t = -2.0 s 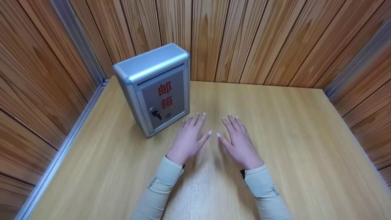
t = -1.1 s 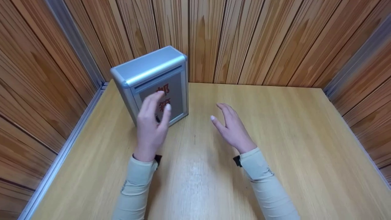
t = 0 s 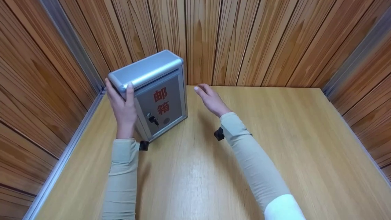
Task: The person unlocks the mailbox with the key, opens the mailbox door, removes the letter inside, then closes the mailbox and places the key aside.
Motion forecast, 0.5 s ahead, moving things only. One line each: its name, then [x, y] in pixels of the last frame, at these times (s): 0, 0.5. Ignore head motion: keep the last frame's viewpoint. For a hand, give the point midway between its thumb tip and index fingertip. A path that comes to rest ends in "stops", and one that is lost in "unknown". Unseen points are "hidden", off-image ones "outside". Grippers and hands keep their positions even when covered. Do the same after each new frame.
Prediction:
right hand: [200, 87] [192, 70]

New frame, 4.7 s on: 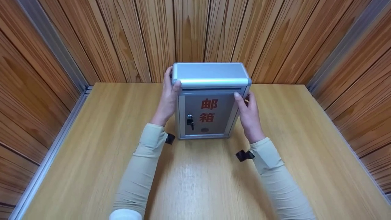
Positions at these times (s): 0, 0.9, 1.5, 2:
left hand: [178, 73] [180, 70] [185, 67] [184, 68]
right hand: [243, 91] [246, 95] [246, 99] [230, 110]

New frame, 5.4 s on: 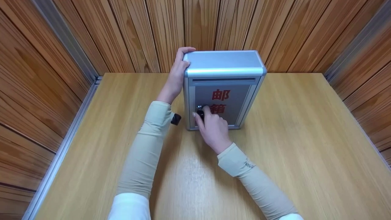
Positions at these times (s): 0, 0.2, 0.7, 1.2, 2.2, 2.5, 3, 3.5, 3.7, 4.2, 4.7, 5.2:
black-headed mailbox keys: [200, 112] [200, 112] [200, 111] [200, 111] [203, 117] [206, 123] [208, 128] [213, 133] [216, 135] [241, 150] hidden hidden
right hand: [201, 115] [201, 115] [202, 116] [202, 116] [205, 122] [208, 119] [208, 125] [205, 128] [210, 131] [238, 140] [267, 145] [287, 138]

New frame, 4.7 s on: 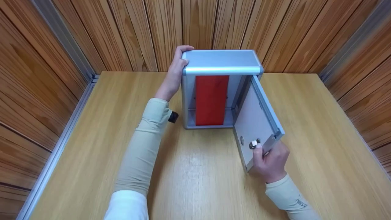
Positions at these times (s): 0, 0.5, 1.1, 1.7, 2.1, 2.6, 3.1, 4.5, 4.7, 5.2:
right hand: [263, 143] [283, 136] [291, 129] [294, 126] [294, 127] [298, 124] [310, 123] [269, 122] [260, 116] [236, 105]

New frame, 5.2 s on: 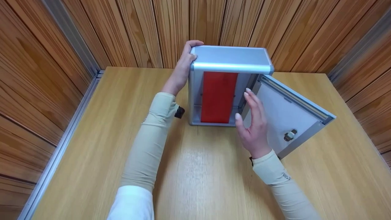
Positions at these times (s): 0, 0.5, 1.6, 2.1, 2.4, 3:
right hand: [244, 105] [232, 99] [231, 94] [228, 95] [228, 97] [231, 96]

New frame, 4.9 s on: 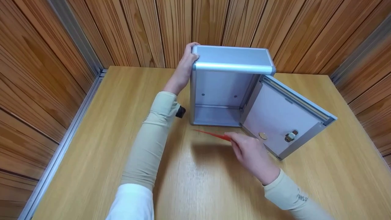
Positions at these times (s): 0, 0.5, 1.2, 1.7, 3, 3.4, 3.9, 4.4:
red envelope: [219, 136] [223, 154] [223, 159] [222, 155] [220, 144] stops
right hand: [230, 140] [221, 162] [221, 171] [219, 166] [218, 155] [218, 154] [227, 135] [251, 109]

